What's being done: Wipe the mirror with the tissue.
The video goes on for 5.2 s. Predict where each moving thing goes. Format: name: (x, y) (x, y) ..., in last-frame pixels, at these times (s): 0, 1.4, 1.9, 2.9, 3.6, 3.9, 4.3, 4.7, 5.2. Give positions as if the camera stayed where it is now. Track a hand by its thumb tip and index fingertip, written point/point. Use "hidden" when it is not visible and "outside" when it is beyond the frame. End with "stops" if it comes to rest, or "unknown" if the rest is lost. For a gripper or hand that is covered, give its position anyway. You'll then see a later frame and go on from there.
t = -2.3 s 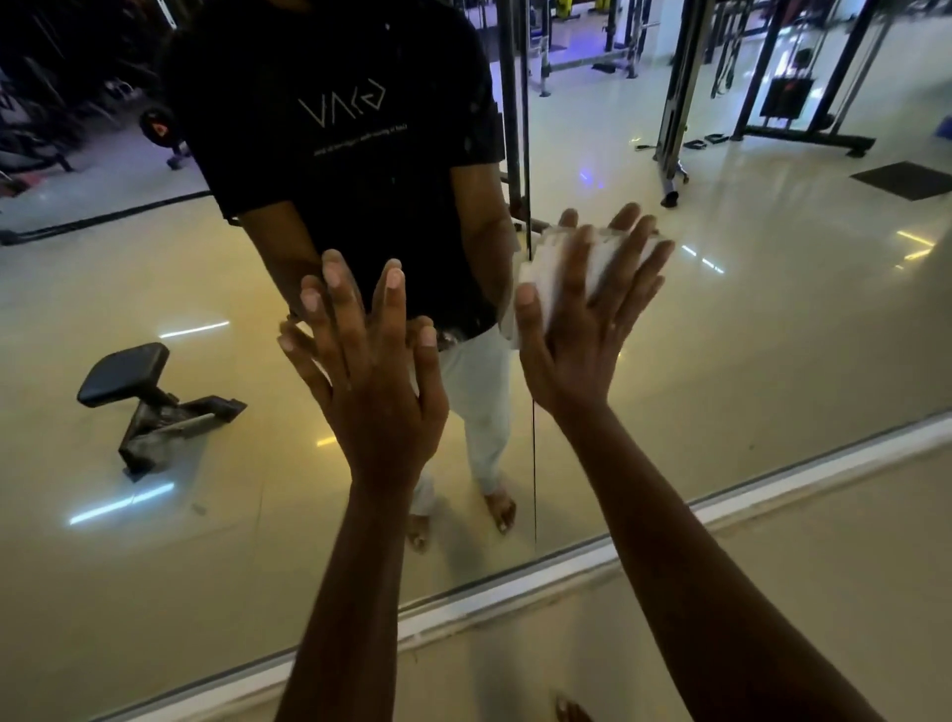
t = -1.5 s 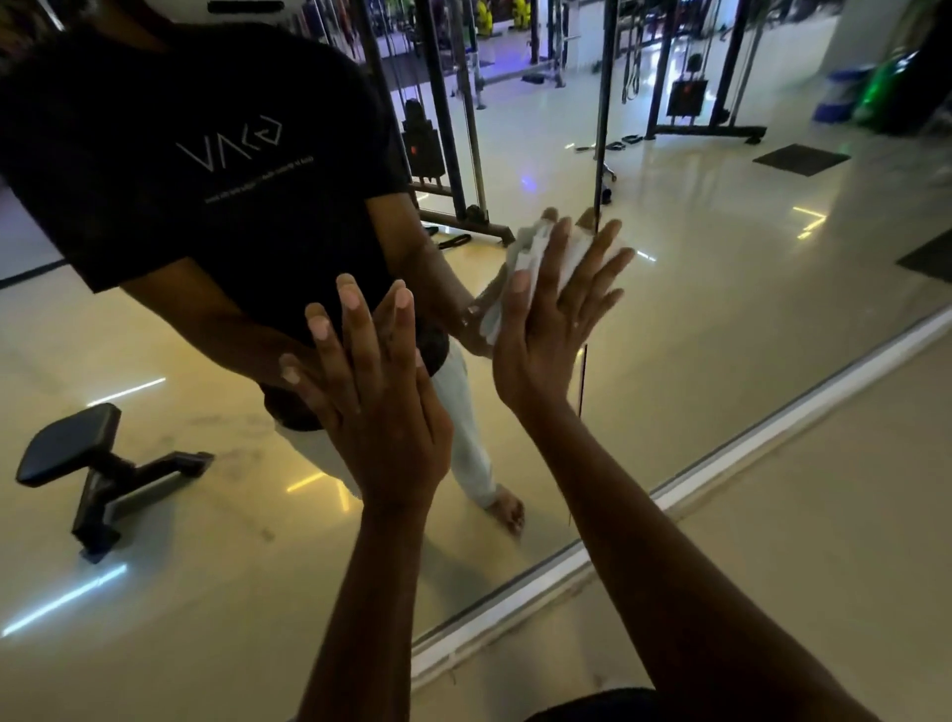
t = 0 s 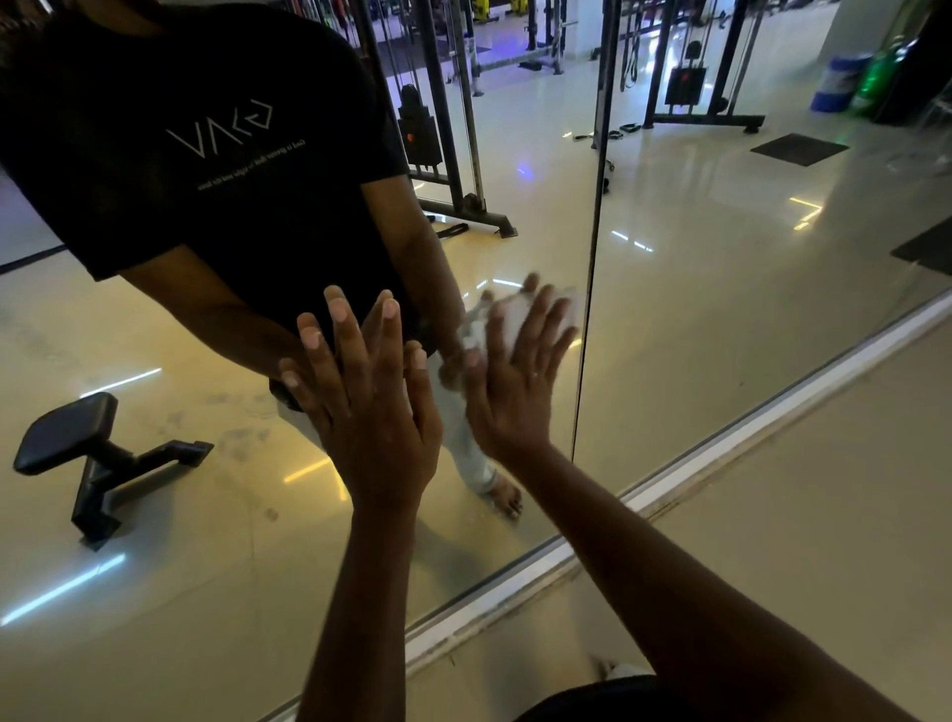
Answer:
white folded tissue: (518, 330) (439, 325) (408, 322) (357, 362) (292, 400) (233, 431) (280, 440) (305, 447) (355, 424)
left hand: (405, 350)/(363, 305) (292, 371)/(234, 320) (287, 385)/(217, 335) (131, 456)/(61, 405) (79, 479)/(24, 420) (71, 483)/(27, 418) (85, 478)/(34, 418) (163, 483)/(113, 430) (160, 483)/(96, 436)
right hand: (473, 345)/(502, 291) (405, 339)/(432, 275) (377, 335)/(420, 277) (329, 359)/(379, 304) (267, 407)/(286, 348) (189, 470)/(196, 401) (244, 474)/(258, 409) (271, 477)/(279, 414) (334, 430)/(365, 375)

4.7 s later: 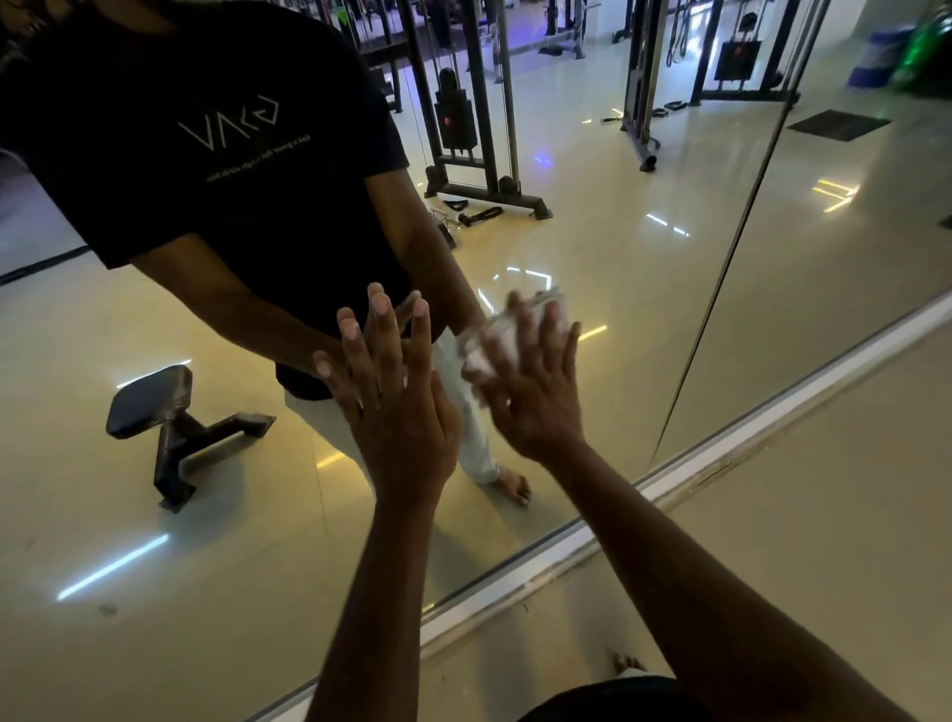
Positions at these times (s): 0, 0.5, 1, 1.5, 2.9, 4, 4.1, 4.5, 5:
white folded tissue: (515, 339) (555, 320) (514, 281) (435, 290) (439, 309) (306, 342) (284, 337) (234, 380) (199, 419)
left hand: (426, 354)/(401, 303) (418, 357)/(392, 306) (388, 351)/(354, 303) (351, 334)/(312, 277) (266, 363)/(197, 303) (81, 424)/outside (52, 434)/outside (33, 448)/outside (31, 451)/outside
right hand: (481, 368)/(496, 309) (534, 327)/(569, 275) (478, 292)/(515, 233) (390, 327)/(405, 253) (416, 320)/(449, 254) (264, 352)/(304, 284) (249, 344)/(294, 279) (195, 384)/(235, 321) (156, 444)/(170, 376)

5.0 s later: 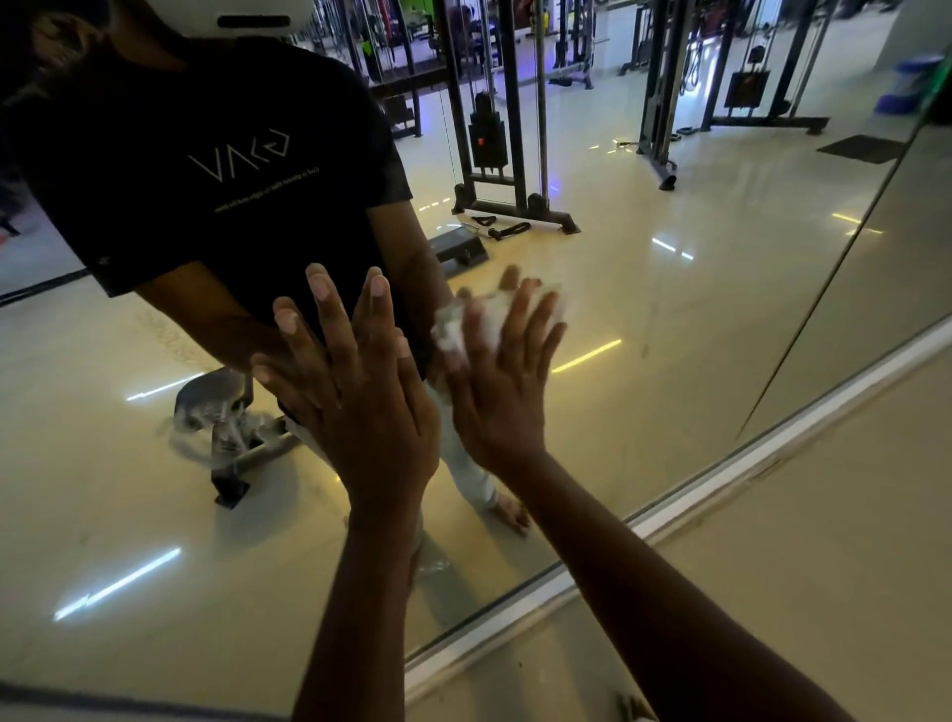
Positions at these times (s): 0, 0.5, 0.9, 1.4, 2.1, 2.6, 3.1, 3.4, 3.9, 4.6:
white folded tissue: (497, 327) (503, 350) (512, 374) (562, 339) (450, 322) (448, 308) (469, 298) (437, 316) (438, 285) (294, 351)
left hand: (391, 341)/(355, 286) (443, 357)/(407, 305) (442, 363)/(407, 316) (438, 363)/(402, 317) (383, 362)/(347, 306) (321, 352)/(264, 292) (316, 360)/(265, 297) (320, 358)/(264, 296) (222, 380)/(131, 328) (77, 450)/(8, 389)
right hand: (454, 351)/(479, 290) (469, 387)/(485, 325) (468, 424)/(473, 367) (533, 355)/(549, 302) (405, 368)/(421, 297) (409, 333)/(428, 262) (431, 308)/(469, 241) (393, 341)/(416, 269) (392, 297)/(434, 231) (241, 381)/(275, 299)

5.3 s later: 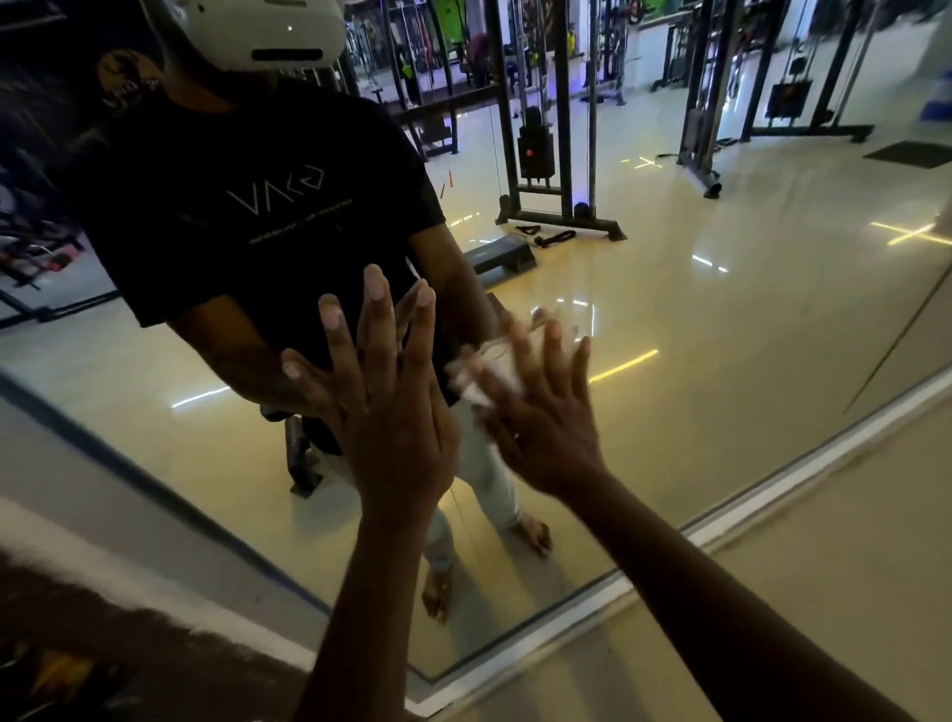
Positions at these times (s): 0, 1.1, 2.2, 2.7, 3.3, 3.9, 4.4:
white folded tissue: (506, 363) (516, 388) (523, 358) (510, 352) (514, 301) (406, 376) (432, 361)
left hand: (422, 355)/(406, 291) (457, 379)/(436, 325) (454, 383)/(433, 326) (416, 367)/(390, 307) (359, 381)/(318, 320) (268, 426)/(227, 366) (226, 459)/(186, 400)
right hand: (475, 405)/(480, 345) (488, 429)/(491, 371) (480, 390)/(495, 328) (485, 393)/(485, 331) (475, 312)/(511, 245) (381, 416)/(379, 349) (395, 382)/(424, 318)

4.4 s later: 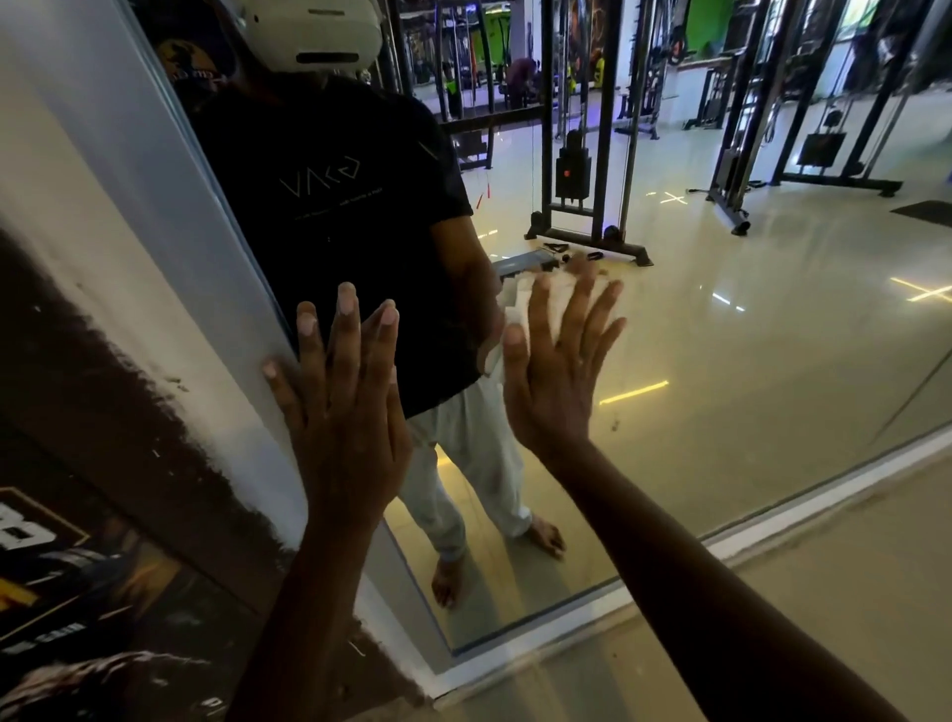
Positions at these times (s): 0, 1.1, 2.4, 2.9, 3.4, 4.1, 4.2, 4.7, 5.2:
white folded tissue: (553, 313) (485, 312) (429, 409) (437, 467) (455, 479) (501, 452) (502, 449) (506, 461) (471, 475)
left hand: (383, 370)/(367, 311) (327, 380)/(267, 330) (330, 428)/(285, 381) (357, 490)/(316, 445) (425, 478)/(411, 478) (455, 464)/(456, 457) (477, 468)/(470, 466) (478, 477)/(446, 453) (497, 478)/(452, 468)
right hand: (517, 329)/(551, 274) (438, 333)/(467, 266) (389, 449)/(393, 392) (423, 489)/(409, 437) (498, 442)/(462, 449) (541, 437)/(524, 428) (539, 434)/(524, 427) (542, 446)/(529, 443) (496, 461)/(485, 468)

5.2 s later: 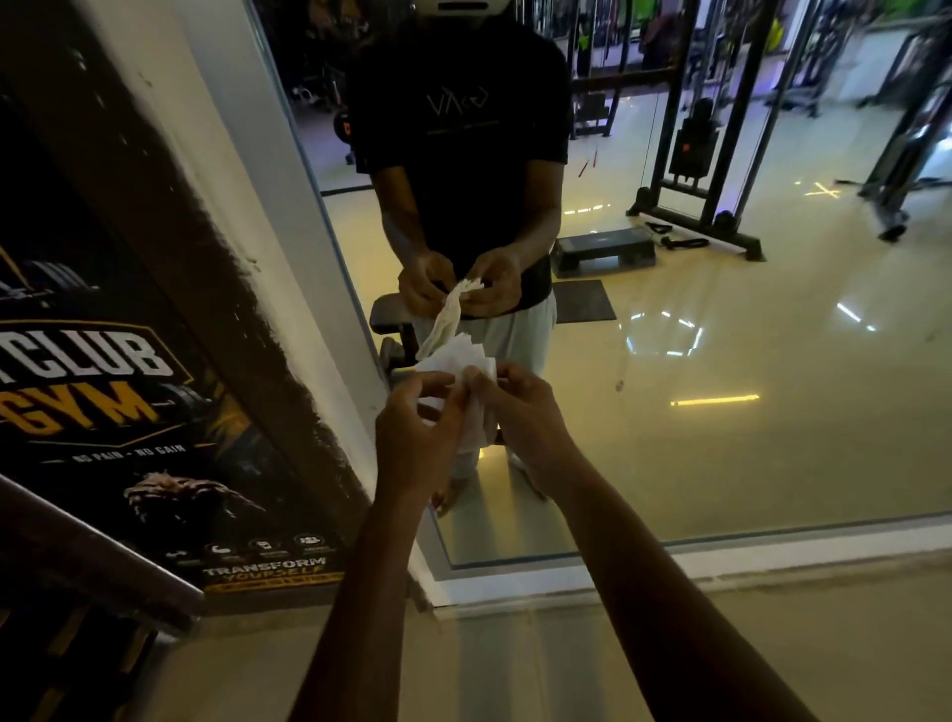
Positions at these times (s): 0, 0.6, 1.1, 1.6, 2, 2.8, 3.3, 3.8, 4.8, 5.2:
white folded tissue: (454, 380) (446, 376) (437, 384) (445, 403) (469, 451) (473, 449) (469, 473) (472, 495) (457, 465) (466, 452)
left hand: (469, 383)/(442, 373) (467, 398)/(433, 368) (400, 374)/(393, 362) (396, 357)/(401, 341) (437, 399)/(405, 374) (435, 402)/(437, 401) (445, 445)/(426, 435) (448, 475)/(439, 467) (490, 461)/(461, 440) (497, 448)/(479, 425)
right hand: (476, 372)/(470, 380) (479, 375)/(461, 387) (474, 399)/(476, 395) (489, 408)/(490, 385) (482, 396)/(507, 384) (493, 422)/(493, 412) (489, 444)/(504, 450) (493, 476)/(500, 471) (529, 454)/(542, 425) (531, 451)/(544, 424)

